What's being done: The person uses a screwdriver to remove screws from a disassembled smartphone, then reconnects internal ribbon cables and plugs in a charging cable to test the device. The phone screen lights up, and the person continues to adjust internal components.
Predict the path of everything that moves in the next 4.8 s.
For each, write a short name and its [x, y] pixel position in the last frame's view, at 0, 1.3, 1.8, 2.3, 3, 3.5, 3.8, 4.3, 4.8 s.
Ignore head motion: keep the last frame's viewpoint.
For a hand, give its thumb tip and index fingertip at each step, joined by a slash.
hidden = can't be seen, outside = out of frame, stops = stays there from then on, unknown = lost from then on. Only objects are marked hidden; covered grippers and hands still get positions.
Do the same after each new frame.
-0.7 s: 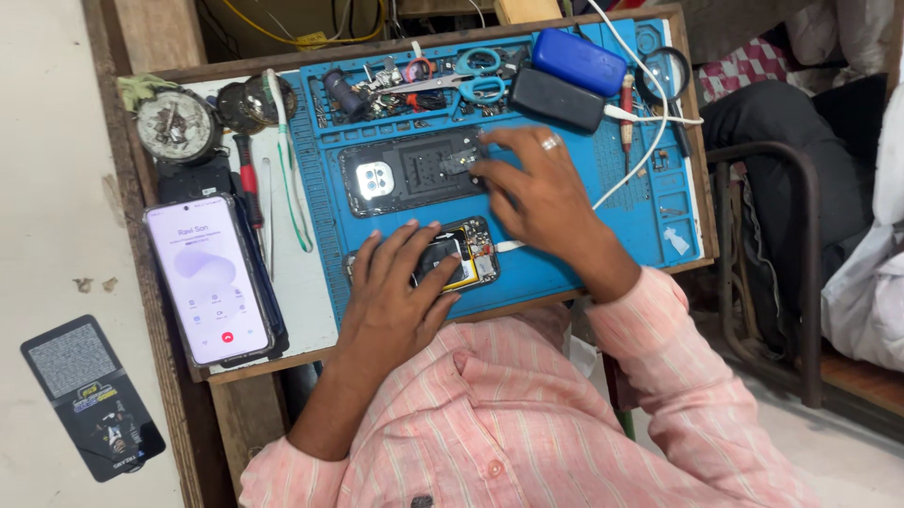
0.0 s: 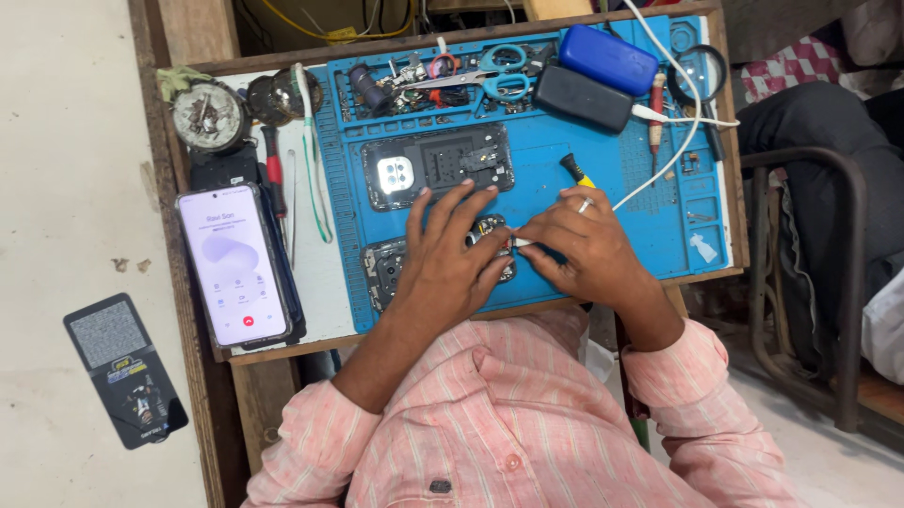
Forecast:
white charging cable: [670, 165] [653, 169] [646, 166] stops
left hand: [508, 264]/[506, 236] [509, 263]/[502, 244] [506, 261]/[500, 248] [506, 262]/[497, 255] [509, 266]/[500, 254] [509, 265]/[500, 254] [506, 264]/[499, 253] [504, 264]/[500, 249] [495, 259]/[501, 234]

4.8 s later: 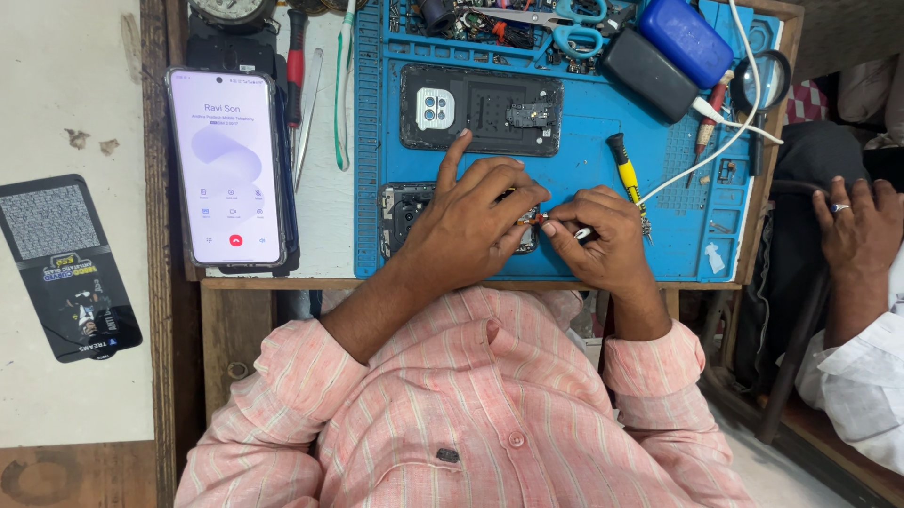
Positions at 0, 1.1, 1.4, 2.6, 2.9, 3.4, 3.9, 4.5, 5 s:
white charging cable: [703, 161] [702, 161] [702, 160] [702, 157] [701, 158] [706, 163] [724, 159] stops
left hand: [525, 225]/[541, 200] [528, 228]/[530, 217] [528, 228]/[520, 225] [529, 222]/[517, 226] [530, 220]/[520, 222] [532, 224]/[524, 217] [537, 228]/[539, 197] [527, 231]/[541, 184] [528, 229]/[546, 193]

